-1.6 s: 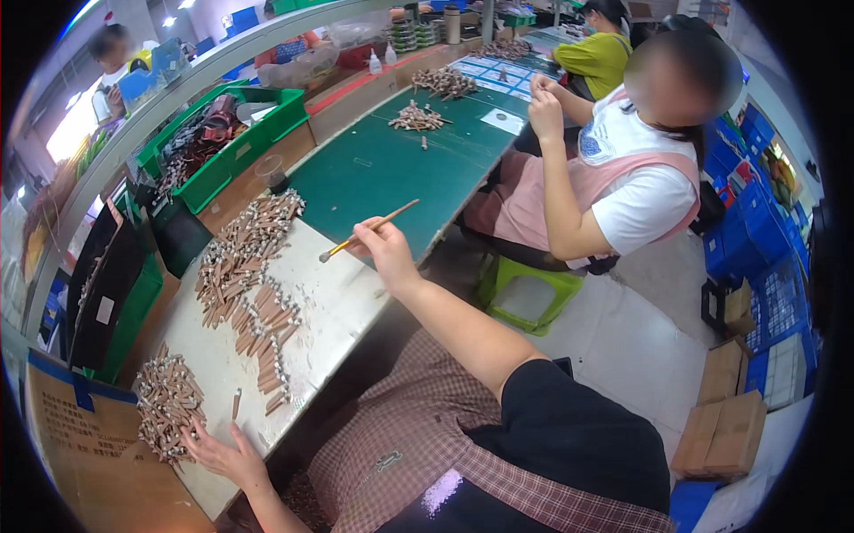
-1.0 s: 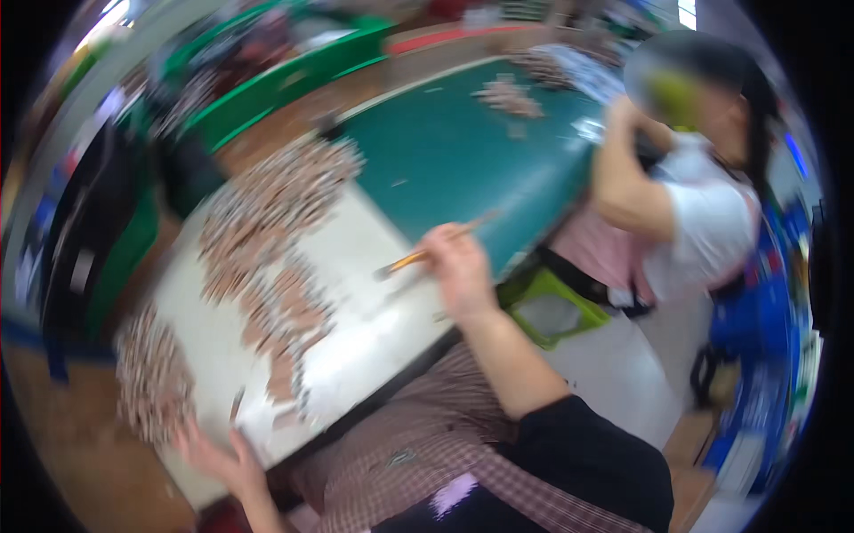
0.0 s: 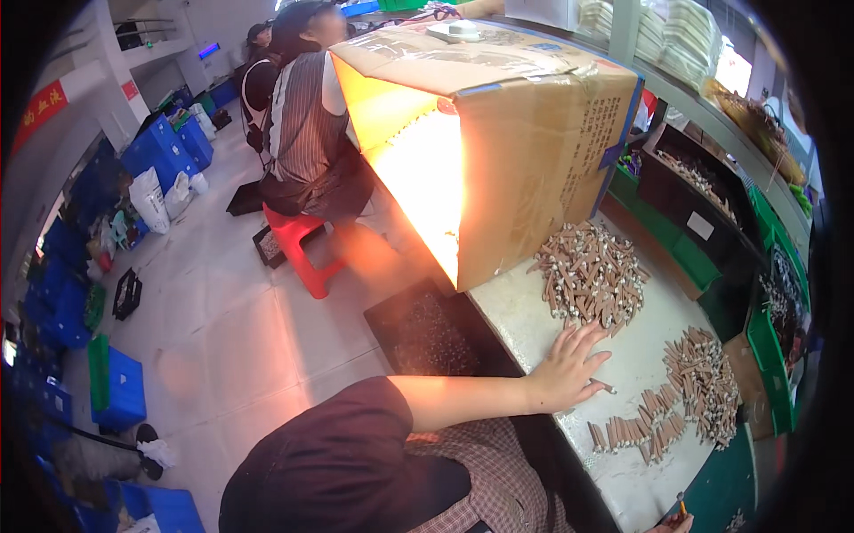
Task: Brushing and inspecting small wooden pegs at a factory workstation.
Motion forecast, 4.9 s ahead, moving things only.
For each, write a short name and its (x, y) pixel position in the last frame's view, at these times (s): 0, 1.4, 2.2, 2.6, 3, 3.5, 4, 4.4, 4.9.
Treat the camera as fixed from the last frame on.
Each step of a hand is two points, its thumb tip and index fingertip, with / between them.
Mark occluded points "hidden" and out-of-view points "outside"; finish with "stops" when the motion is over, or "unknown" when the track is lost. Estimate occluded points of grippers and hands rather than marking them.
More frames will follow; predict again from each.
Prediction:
wooden paintbrush with gold ferrule: (682, 509) (693, 500) (675, 524) (676, 530) outside outside outside outside (666, 523)
small wooden peg with white ornament: (603, 386) (603, 386) (598, 382) (617, 427) (607, 480) (595, 479) (589, 476) (588, 473) (634, 461)
left hand: (601, 387)/(606, 353) (467, 216)/(467, 214) (587, 387)/(592, 374) (601, 429)/(605, 422) (586, 478)/(605, 469) (573, 479)/(593, 470) (568, 477)/(587, 466) (570, 470)/(585, 461) (628, 456)/(632, 452)
right hand: (691, 517)/(688, 506) (698, 506)/(691, 502) (682, 527)/(683, 520) outside/(681, 527) outside outside outside (573, 531)/(598, 529) (666, 522)/(670, 524)

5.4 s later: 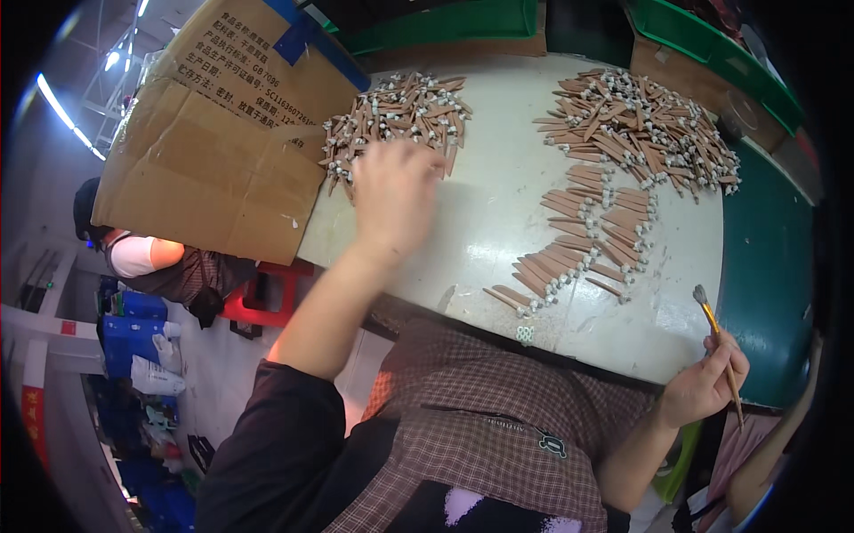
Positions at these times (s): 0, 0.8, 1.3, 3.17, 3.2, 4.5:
wooden paintbrush with gold ferrule: (722, 349) (720, 303) (707, 398) (713, 345) (715, 339) (684, 399)
small wooden peg with white ornament: hidden hidden (474, 315) hidden hidden (564, 297)
left hand: (438, 177)/(442, 168) (432, 173)/(423, 164) (459, 306)/(460, 287) (578, 317)/(578, 306) (584, 306)/(583, 295) (452, 304)/(463, 290)
right hand: (724, 348)/(724, 347) (732, 313)/(730, 317) (713, 398)/(714, 391) (712, 343)/(712, 344) (716, 341)/(713, 340) (685, 406)/(694, 393)

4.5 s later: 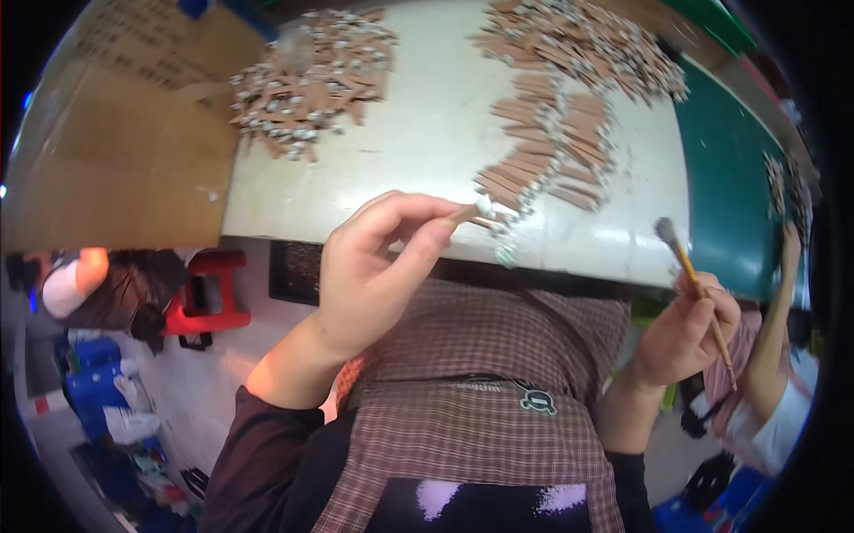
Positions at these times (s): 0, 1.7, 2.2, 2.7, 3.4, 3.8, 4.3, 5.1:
wooden paintbrush with gold ferrule: (702, 297) (655, 267) (646, 260) (640, 275) (649, 273) (663, 273) (641, 301) (710, 230)
small wooden peg with white ornament: (466, 213) hidden (374, 159) stops
left hand: (445, 230)/(454, 211) (401, 166)/(386, 152) (27, 209)/(47, 169) (39, 171)/(45, 160) (35, 175)/(39, 166) (41, 179)/(47, 170) (142, 305)/(143, 285) (475, 263)/(482, 250)
right hand: (706, 303)/(710, 290) (688, 298)/(685, 284) (680, 283)/(675, 273) (675, 296)/(672, 288) (665, 282)/(663, 273) (672, 275)/(665, 266) (591, 279)/(589, 267) (706, 217)/(703, 200)

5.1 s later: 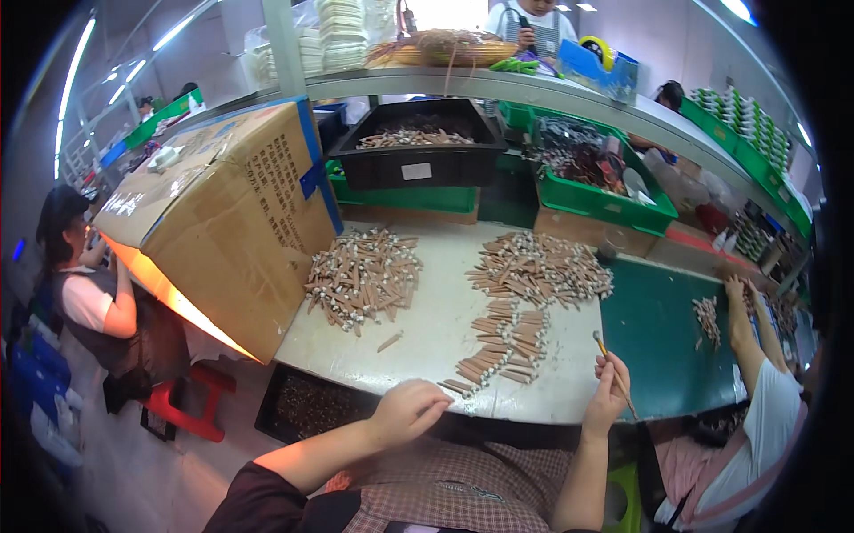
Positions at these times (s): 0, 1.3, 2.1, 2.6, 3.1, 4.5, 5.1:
wooden paintbrush with gold ferrule: (615, 373) (613, 360) (614, 360) (614, 359) (610, 358) stops
left hand: (443, 408)/(449, 401) (135, 287)/(142, 272) (141, 216)/(140, 212) (140, 220)/(146, 215) (152, 207)/(149, 201) (224, 315)/(187, 292) (280, 323)/(230, 322)

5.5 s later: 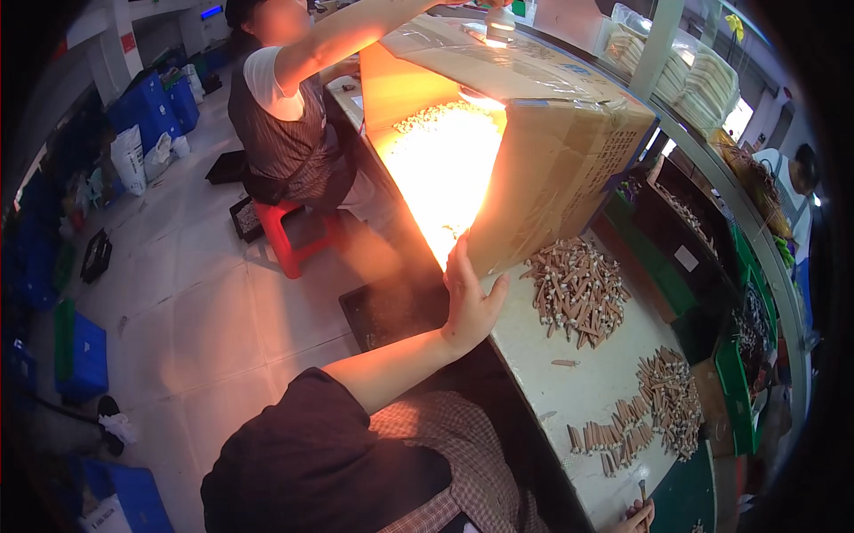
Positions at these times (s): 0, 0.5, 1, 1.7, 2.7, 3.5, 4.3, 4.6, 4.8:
wooden paintbrush with gold ferrule: (645, 504) (646, 504) (679, 482) (700, 468) (713, 445) hidden (724, 450) stops
heat lamp with white socket: (499, 27) (499, 27) (499, 27) hidden hidden (498, 32) (502, 27) (659, 61) (659, 61)
left hand: (503, 275)/(466, 232) (503, 278)/(470, 233) (496, 282)/(483, 235) (532, 395)/(551, 360) (537, 410)/(559, 384) (492, 38)/(473, 42) (488, 16)/(491, 9) (451, 25)/(464, 22) (627, 265)/(676, 217)

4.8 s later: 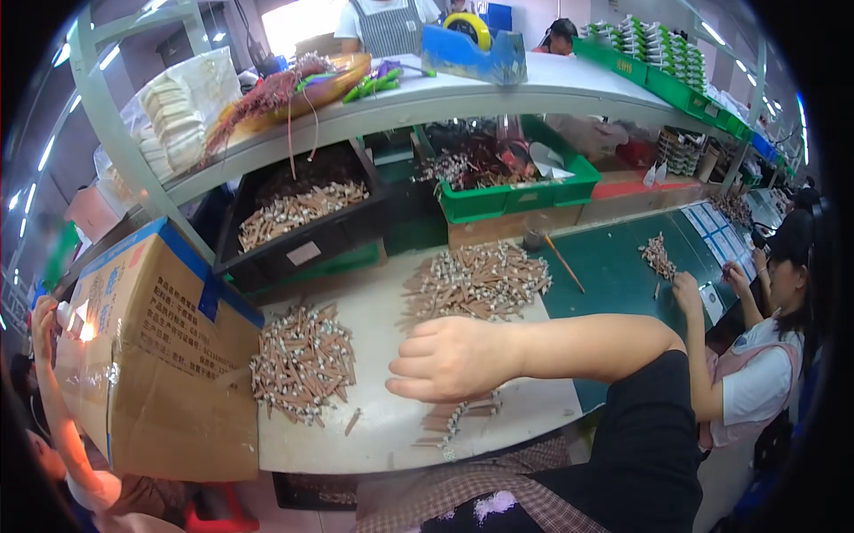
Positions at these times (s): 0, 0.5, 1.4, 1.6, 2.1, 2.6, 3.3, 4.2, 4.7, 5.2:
left hand: outside (259, 509)/(225, 491) outside outside (271, 532)/(246, 529) (262, 528)/(237, 523) (248, 518)/(222, 512) (260, 519)/(234, 513) stops
right hand: (428, 387)/(405, 380) (454, 418)/(450, 408) (66, 329)/(68, 303) (68, 328)/(69, 306) (71, 319)/(74, 297) (70, 323)/(69, 305) (71, 323)/(71, 304) (72, 323)/(73, 301) (75, 331)/(73, 309) (74, 319)/(74, 301)

